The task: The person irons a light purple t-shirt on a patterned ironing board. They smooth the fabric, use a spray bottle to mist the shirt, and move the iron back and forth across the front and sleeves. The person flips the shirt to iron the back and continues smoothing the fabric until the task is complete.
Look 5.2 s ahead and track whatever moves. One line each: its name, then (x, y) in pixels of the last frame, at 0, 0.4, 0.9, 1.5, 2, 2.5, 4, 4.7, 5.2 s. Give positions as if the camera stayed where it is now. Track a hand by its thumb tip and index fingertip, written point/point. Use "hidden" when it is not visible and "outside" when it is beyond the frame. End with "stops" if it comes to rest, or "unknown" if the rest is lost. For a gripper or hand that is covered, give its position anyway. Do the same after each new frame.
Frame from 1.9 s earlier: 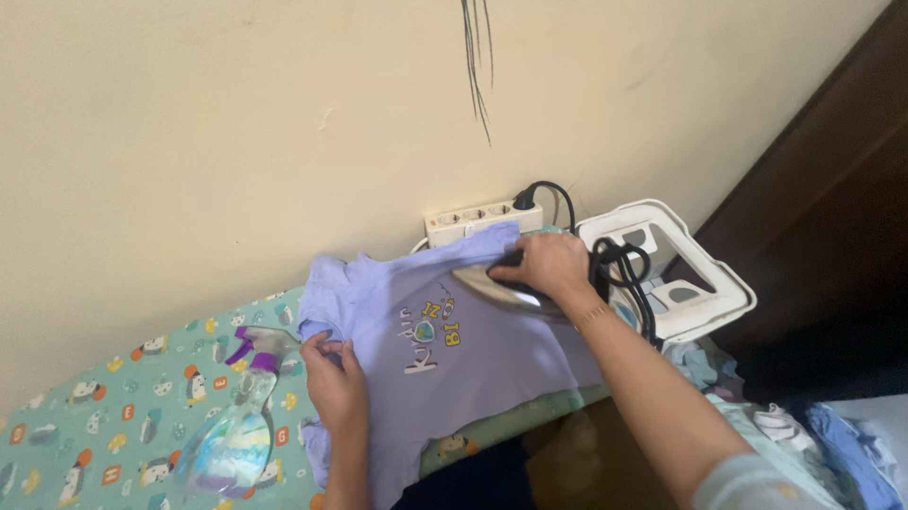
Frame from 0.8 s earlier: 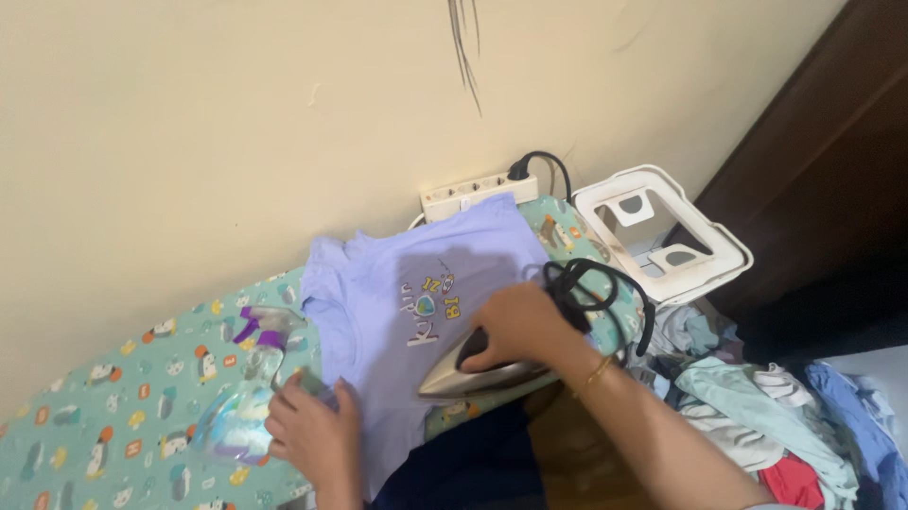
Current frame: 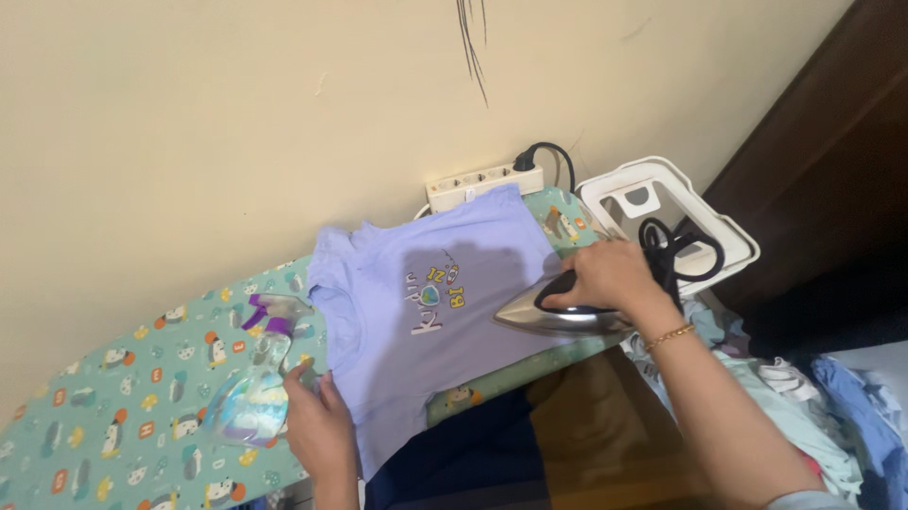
black and silver clothes iron: (570, 302) (462, 362) (575, 306) (496, 319) (438, 289) (411, 284) (394, 311) (383, 326) (393, 298)
right hand: (544, 309)/(569, 277) (427, 375)/(455, 341) (547, 312)/(574, 280) (466, 326)/(495, 294) (405, 293)/(437, 271) (383, 292)/(409, 266) (370, 323)/(386, 291) (361, 341)/(379, 306) (367, 306)/(390, 280)

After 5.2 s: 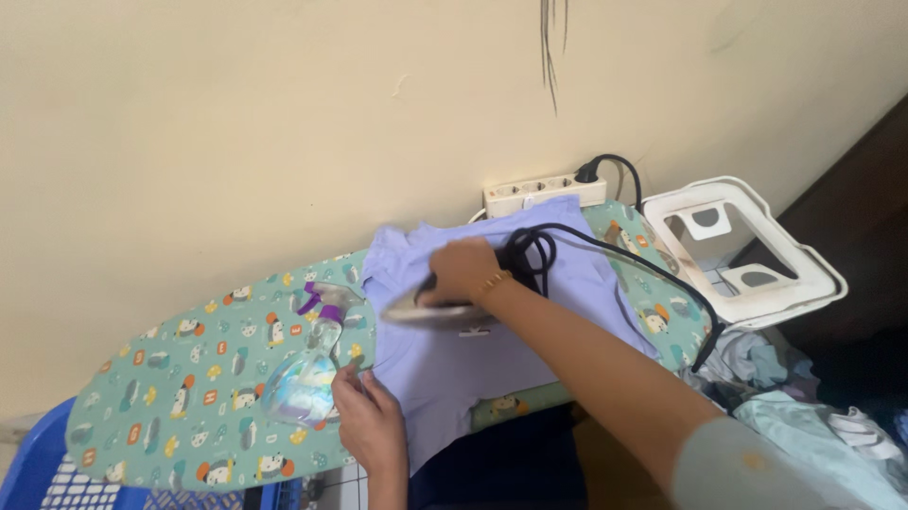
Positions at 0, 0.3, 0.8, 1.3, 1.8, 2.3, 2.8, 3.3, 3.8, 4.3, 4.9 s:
black and silver clothes iron: (454, 297) (519, 351) (590, 259) (597, 364) (530, 373) (603, 343) (673, 279) stops
light purple t-shirt: (490, 317) (490, 317) (490, 317) (490, 317) (490, 317) (490, 317) (490, 317) (485, 318) (506, 381) (516, 380) (514, 381)
left hand: (370, 374)/(349, 367) (372, 374)/(350, 367) (370, 374)/(349, 366) (372, 373)/(350, 368) (372, 374)/(351, 370) (372, 373)/(352, 370) (378, 373)/(356, 369) (376, 386)/(345, 375) (385, 461)/(379, 431) (471, 308)/(475, 286) (485, 311)/(491, 290)
right hand: (425, 303)/(449, 279) (492, 358)/(511, 328) (554, 253)/(582, 229) (574, 374)/(593, 331) (501, 383)/(533, 353) (573, 346)/(604, 324) (639, 245)/(686, 254) (600, 386)/(586, 354) (679, 434)/(645, 421) (586, 269)/(577, 257) (572, 270)/(566, 259)

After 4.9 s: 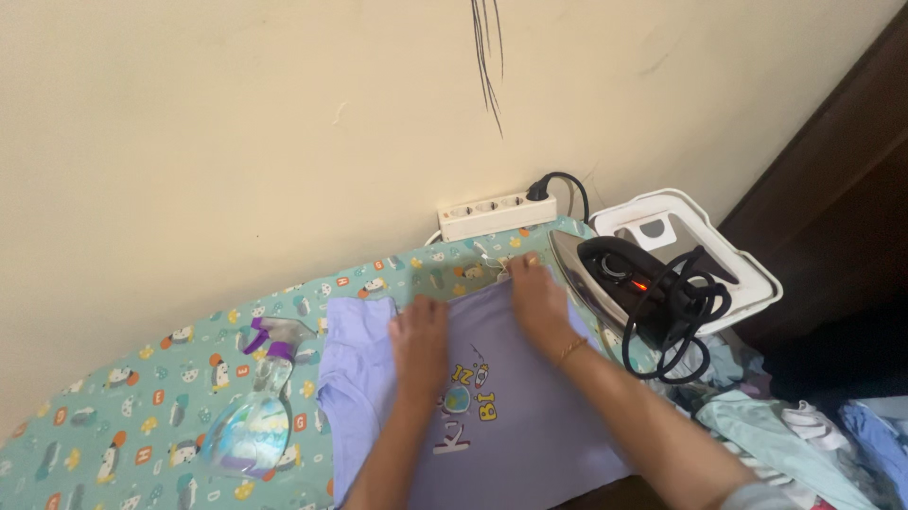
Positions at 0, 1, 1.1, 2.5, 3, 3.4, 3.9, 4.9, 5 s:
black and silver clothes iron: (619, 282) (604, 278) (596, 276) (378, 349) (507, 295) (395, 348) (508, 297) (365, 349) (366, 352)
left hand: (438, 329)/(442, 307) (325, 368)/(312, 372) (326, 368)/(314, 374) (305, 386)/(285, 370) (305, 388)/(290, 372) (302, 388)/(290, 376) (300, 391)/(294, 378) (293, 391)/(280, 386) (294, 390)/(279, 386)
right hand: (520, 281)/(515, 270) (583, 240)/(617, 245) (575, 242)/(612, 242) (338, 352)/(373, 331) (472, 291)/(497, 267) (355, 353)/(389, 330) (477, 294)/(499, 270) (326, 342)/(360, 327) (324, 349)/(360, 331)

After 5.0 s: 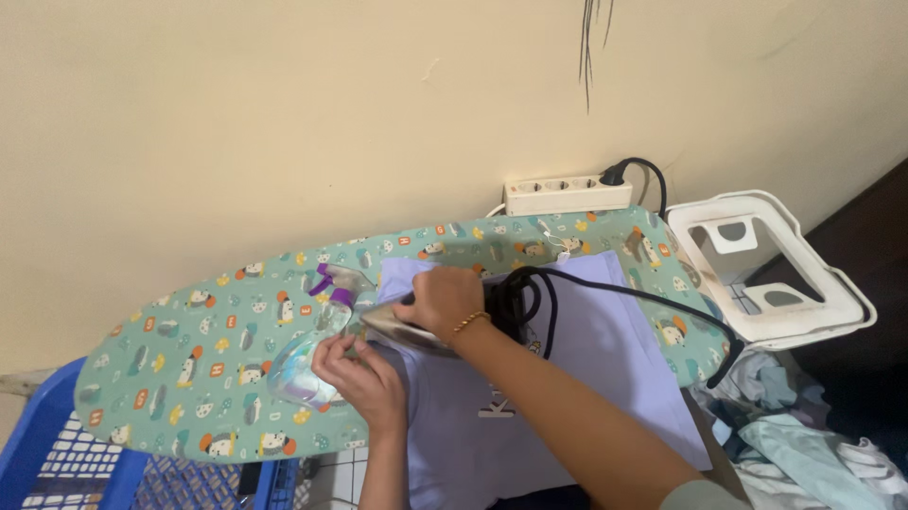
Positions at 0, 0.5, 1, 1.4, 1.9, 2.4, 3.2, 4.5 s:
black and silver clothes iron: (434, 319) (498, 305) (598, 311) (601, 300) (522, 314) (459, 325) (549, 328) (578, 300)
left hand: (362, 344)/(348, 337) (409, 334)/(406, 321) (429, 333)/(428, 325) (398, 340)/(390, 322) (379, 344)/(375, 326) (381, 347)/(375, 333) (386, 349)/(384, 328) (393, 340)/(389, 328)
right hand: (393, 310)/(427, 297) (455, 300)/(485, 284) (560, 309)/(586, 283) (562, 293)/(595, 274) (481, 311)/(517, 295) (419, 318)/(451, 303) (512, 326)/(542, 306) (541, 289)/(573, 275)

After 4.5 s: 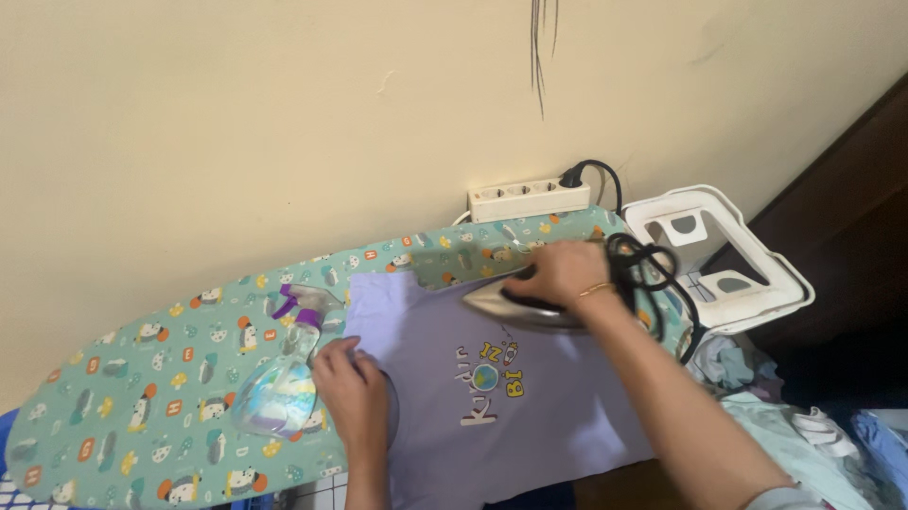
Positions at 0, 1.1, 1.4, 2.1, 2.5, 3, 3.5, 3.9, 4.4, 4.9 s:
black and silver clothes iron: (539, 297) (621, 263) (625, 258) (641, 256) stops
light purple t-shirt: (502, 380) (502, 380) (502, 378) (491, 375) (408, 160) (460, 301) (463, 318) stops
clear spray bottle with purple trigger: (281, 380) (281, 380) (281, 380) (281, 380) (281, 380) (281, 380) (284, 370) (279, 365) (474, 381) (590, 407)
left hand: (359, 354)/(354, 342) (355, 365)/(349, 337) (375, 335)/(329, 325) (332, 319)/(329, 334) (211, 137)/(198, 133) (362, 418)/(352, 407) (326, 405)/(312, 380) (314, 388)/(235, 370) (505, 422)/(438, 363) (367, 385)/(348, 363)
right hand: (504, 289)/(534, 273) (591, 236)/(631, 239) (596, 228)/(634, 218) (532, 267)/(527, 250) (622, 70)/(633, 56) (602, 333)/(590, 333) (604, 364)/(576, 349) (518, 357)/(504, 346) (454, 288)/(441, 286) (561, 317)/(553, 296)

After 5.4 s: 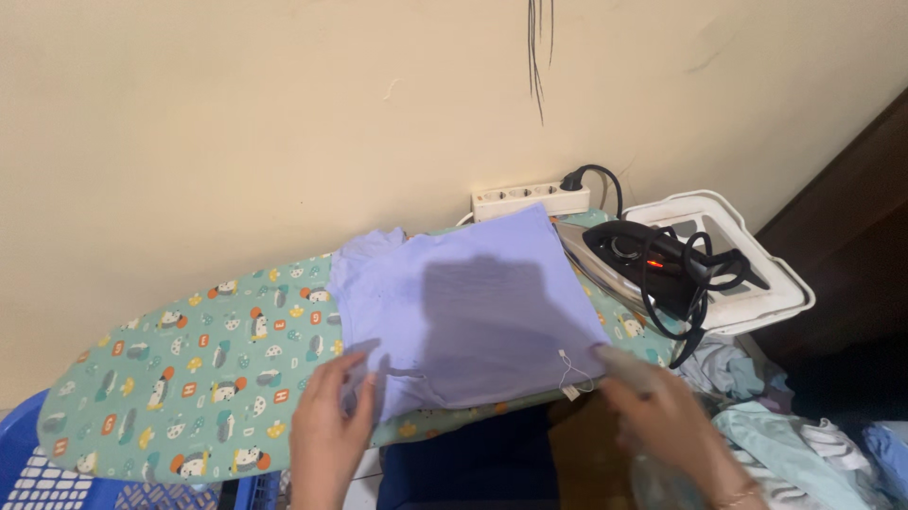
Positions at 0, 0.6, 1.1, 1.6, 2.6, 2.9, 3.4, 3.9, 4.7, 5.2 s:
black and silver clothes iron: (633, 264) (633, 264) (625, 263) (540, 302) (526, 361) (535, 314) (527, 350) (421, 360) (531, 344) (473, 369)
clear spray bottle with purple trigger: (658, 453) (463, 335) (295, 342) (288, 352) stops
left hand: (374, 377)/(359, 357) (488, 386)/(436, 319) (329, 366)/(271, 333) (345, 397)/(328, 414) (340, 408)/(314, 409) (400, 402)/(380, 361) (352, 417)/(332, 437) (342, 434)/(330, 452) (342, 440)/(322, 457) (339, 440)/(322, 448)
right hand: (603, 381)/(596, 352) (530, 305)/(540, 235) (590, 239)/(627, 228) (522, 305)/(548, 280) (494, 373)/(523, 344) (496, 315)/(530, 296) (494, 356)/(522, 330) (383, 369)/(413, 344) (500, 352)/(525, 323) (444, 379)/(476, 353)

